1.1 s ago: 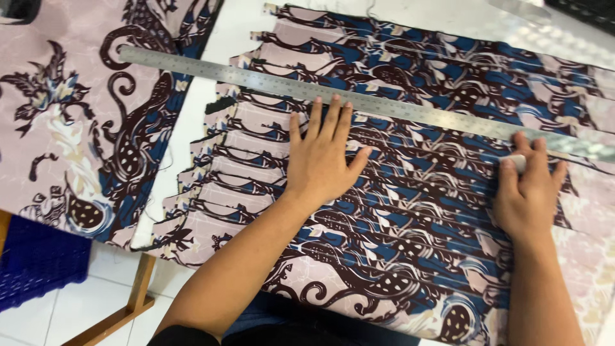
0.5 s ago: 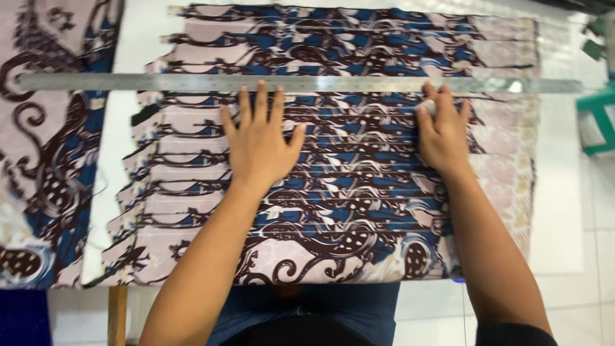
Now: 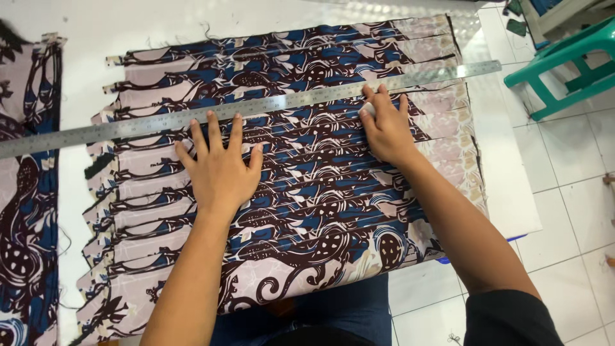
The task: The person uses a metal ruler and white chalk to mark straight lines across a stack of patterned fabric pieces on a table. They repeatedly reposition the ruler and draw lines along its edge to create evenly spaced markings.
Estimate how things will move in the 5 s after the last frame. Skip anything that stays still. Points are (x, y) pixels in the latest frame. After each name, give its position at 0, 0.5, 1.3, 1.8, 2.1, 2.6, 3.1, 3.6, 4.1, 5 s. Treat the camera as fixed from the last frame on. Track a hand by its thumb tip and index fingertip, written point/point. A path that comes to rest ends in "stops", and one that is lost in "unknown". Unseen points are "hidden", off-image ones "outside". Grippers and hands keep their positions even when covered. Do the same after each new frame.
long metal ruler: (261, 106) (242, 103) (207, 108) (225, 104) (222, 112) (230, 109) (266, 104) (274, 107) (272, 109) (268, 115)
white tailor's chalk: (367, 111) (331, 76) (205, 97) (97, 111) (191, 90) (243, 94) (391, 71) (474, 66) (322, 112) (298, 115)
left hand: (257, 147)/(236, 115) (253, 145)/(230, 113) (243, 146)/(219, 116) (243, 152)/(220, 125) (245, 149)/(219, 117) (252, 149)/(229, 117) (255, 150)/(231, 116) (259, 153)/(234, 120) (257, 158)/(231, 123) (257, 161)/(234, 132)
right hand: (362, 111)/(364, 101) (328, 79)/(328, 73) (206, 101)/(203, 93) (100, 118)/(96, 105) (188, 93)/(188, 83) (243, 97)/(241, 88) (387, 74)/(386, 67) (474, 64)/(473, 57) (326, 115)/(326, 105) (299, 117)/(304, 106)

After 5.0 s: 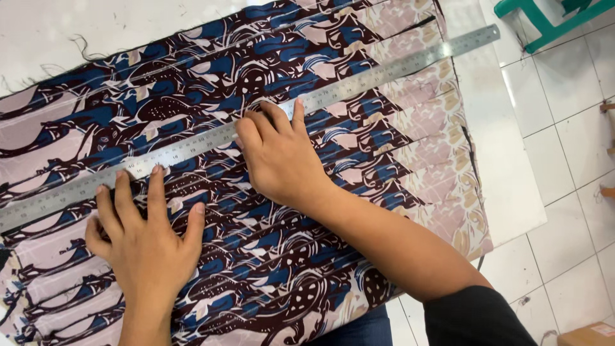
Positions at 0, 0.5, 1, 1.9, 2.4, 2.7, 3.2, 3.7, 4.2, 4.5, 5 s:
long metal ruler: (197, 145) (195, 144) (191, 141) (142, 141) (141, 140) (149, 135) (184, 126) (188, 123) (184, 122) (184, 120) (139, 131)
white tailor's chalk: (238, 140) hidden hidden (233, 150) (236, 156) (239, 151) (247, 154) (271, 108) (268, 127) stops
left hand: (197, 206)/(157, 172) (201, 206)/(163, 173) (197, 203)/(156, 169) (128, 209)/(48, 173) (118, 196)/(30, 162) (126, 193)/(31, 155) (143, 192)/(56, 149) (142, 194)/(65, 154) (121, 194)/(56, 164) (124, 195)/(55, 167) (117, 201)/(61, 165)
right hand: (240, 143)/(244, 126) (249, 151)/(248, 130) (251, 155)/(252, 135) (231, 152)/(227, 136) (233, 161)/(227, 143) (234, 158)/(228, 139) (249, 155)/(248, 142) (272, 111)/(274, 79) (268, 129)/(272, 107) (271, 128)/(275, 100) (268, 128)/(266, 100)

